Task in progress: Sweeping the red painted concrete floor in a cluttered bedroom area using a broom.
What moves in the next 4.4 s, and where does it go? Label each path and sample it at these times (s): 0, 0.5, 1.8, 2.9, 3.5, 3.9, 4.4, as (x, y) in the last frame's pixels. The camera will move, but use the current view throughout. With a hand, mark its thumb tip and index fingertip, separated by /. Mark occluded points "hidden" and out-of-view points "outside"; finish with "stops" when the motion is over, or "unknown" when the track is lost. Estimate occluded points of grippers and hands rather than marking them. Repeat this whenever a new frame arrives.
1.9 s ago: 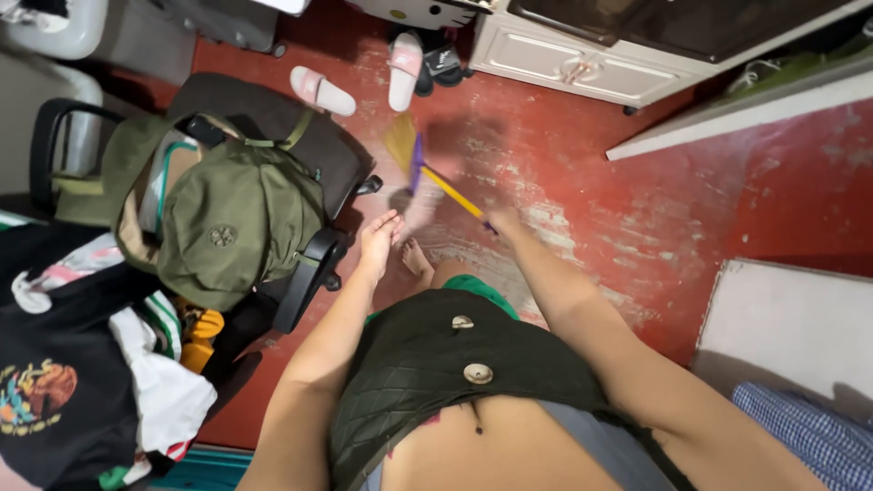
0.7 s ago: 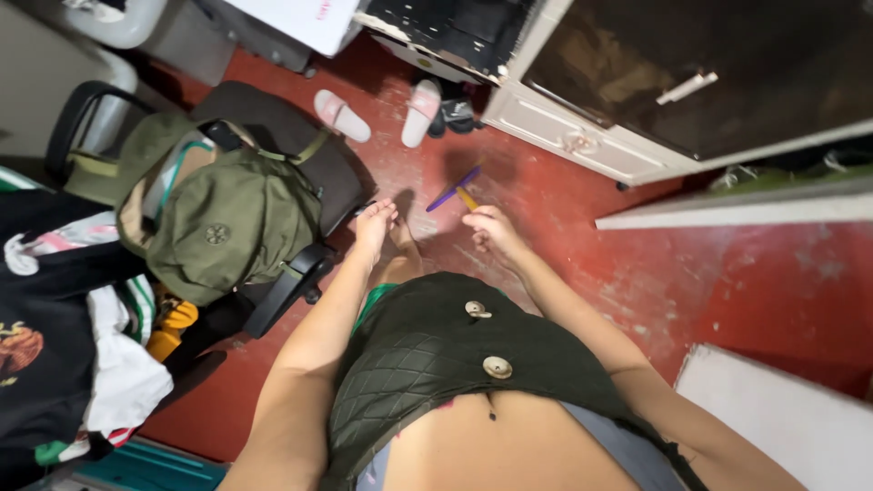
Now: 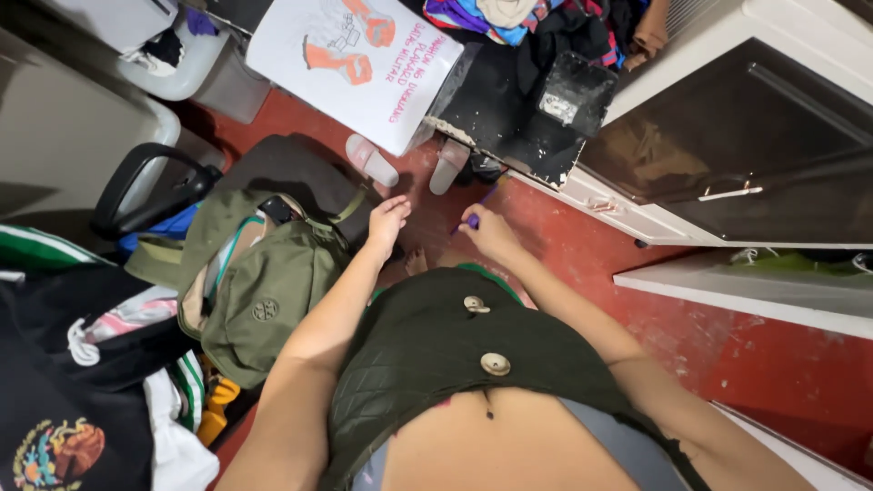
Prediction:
yellow and purple broom: (472, 218) (475, 210) (470, 201) (474, 191) (484, 188) (486, 193) (488, 200)
left hand: (407, 203)/(407, 196) (414, 198)/(413, 191) (409, 188)/(408, 183) (412, 197)/(412, 191) (415, 185)/(415, 180) (417, 188)/(417, 183) (424, 195)/(424, 189)
right hand: (460, 225)/(467, 217) (457, 226)/(459, 218) (464, 210)/(466, 205) (469, 202)/(470, 199) (477, 197)/(478, 196) (479, 203)/(480, 200) (479, 211)/(481, 206)

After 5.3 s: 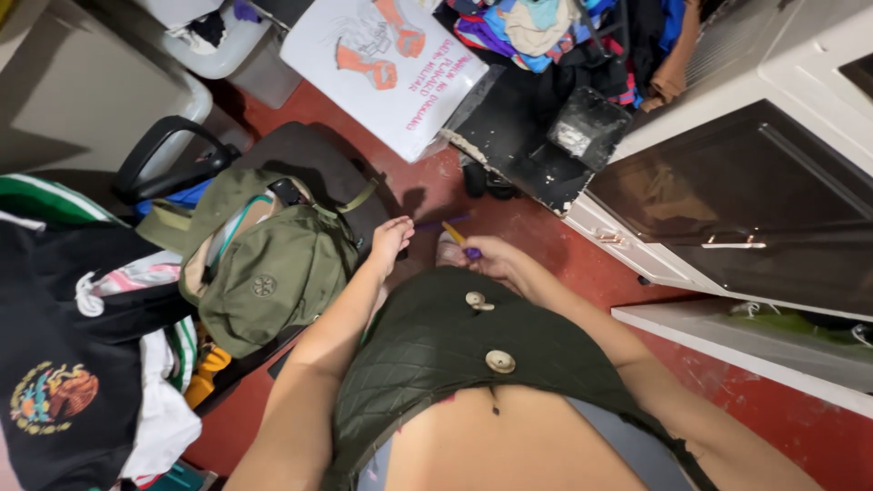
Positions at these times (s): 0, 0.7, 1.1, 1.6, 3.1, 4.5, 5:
yellow and purple broom: (449, 229) (390, 193) (372, 179) (348, 174) (327, 165) (412, 179) (421, 184)
left hand: (407, 221)/(409, 216) (369, 255)/(372, 247) (355, 224)/(358, 217) (341, 227)/(344, 221) (335, 246)/(336, 239) (369, 263)/(371, 256) (383, 272)/(387, 265)
right hand: (463, 242)/(461, 249) (438, 269)/(442, 248) (417, 237)/(421, 221) (398, 222)/(400, 210) (367, 199)/(366, 202) (437, 241)/(436, 246) (440, 254)/(436, 256)

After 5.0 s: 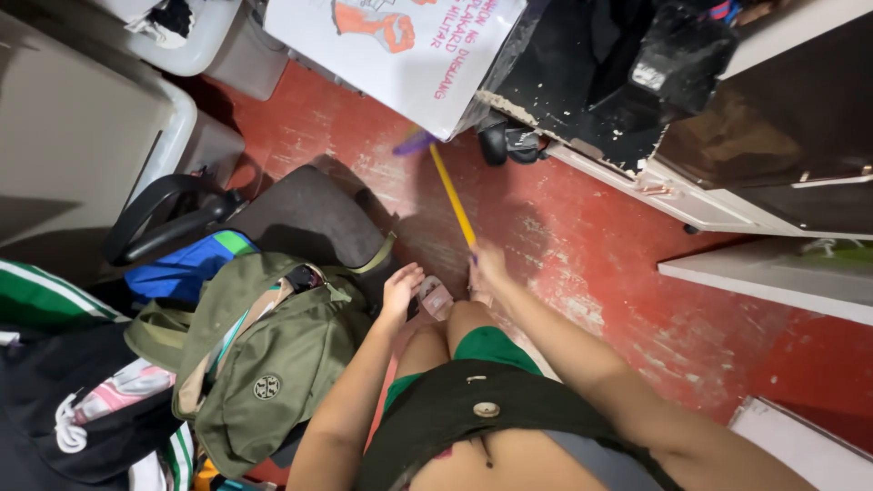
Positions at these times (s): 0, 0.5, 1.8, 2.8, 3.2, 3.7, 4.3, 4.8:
yellow and purple broom: (441, 166) (459, 196) (478, 296) (465, 322) (534, 346) (637, 384) (511, 288) (634, 268)
left hand: (413, 274)/(416, 265) (418, 299)/(418, 291) (446, 357)/(445, 345) (480, 360)/(480, 348) (484, 368)/(484, 358) (531, 363)/(531, 350) (527, 307)/(528, 297) (562, 303)/(561, 292)
right hand: (474, 243)/(470, 247) (484, 265)/(482, 275) (522, 356)/(521, 357) (493, 387)/(491, 388) (569, 416)/(566, 416) (619, 452)/(621, 449) (531, 336)/(532, 331) (632, 327)/(629, 333)

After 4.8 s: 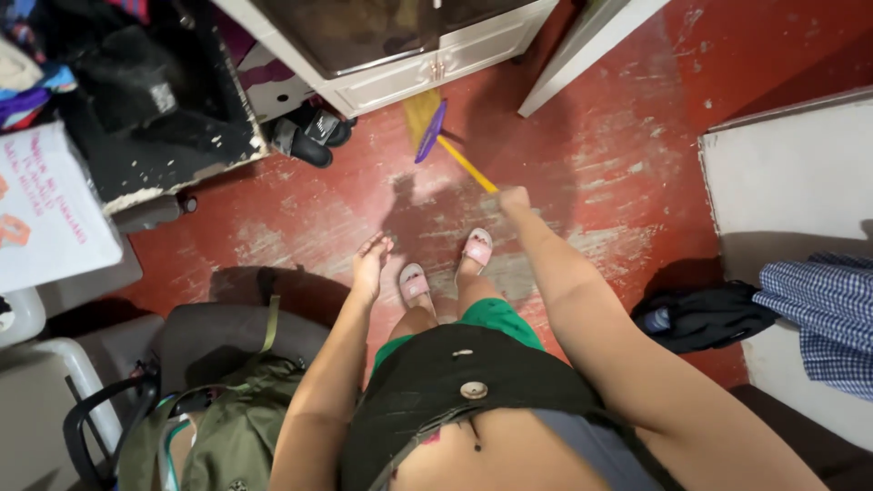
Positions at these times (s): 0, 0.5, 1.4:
yellow and purple broom: (449, 149) (519, 163) (395, 298)
left hand: (383, 242)/(383, 232) (450, 219)/(448, 209) (409, 274)/(410, 263)
right hand: (491, 193)/(495, 199) (550, 232)/(553, 237) (437, 328)/(442, 327)

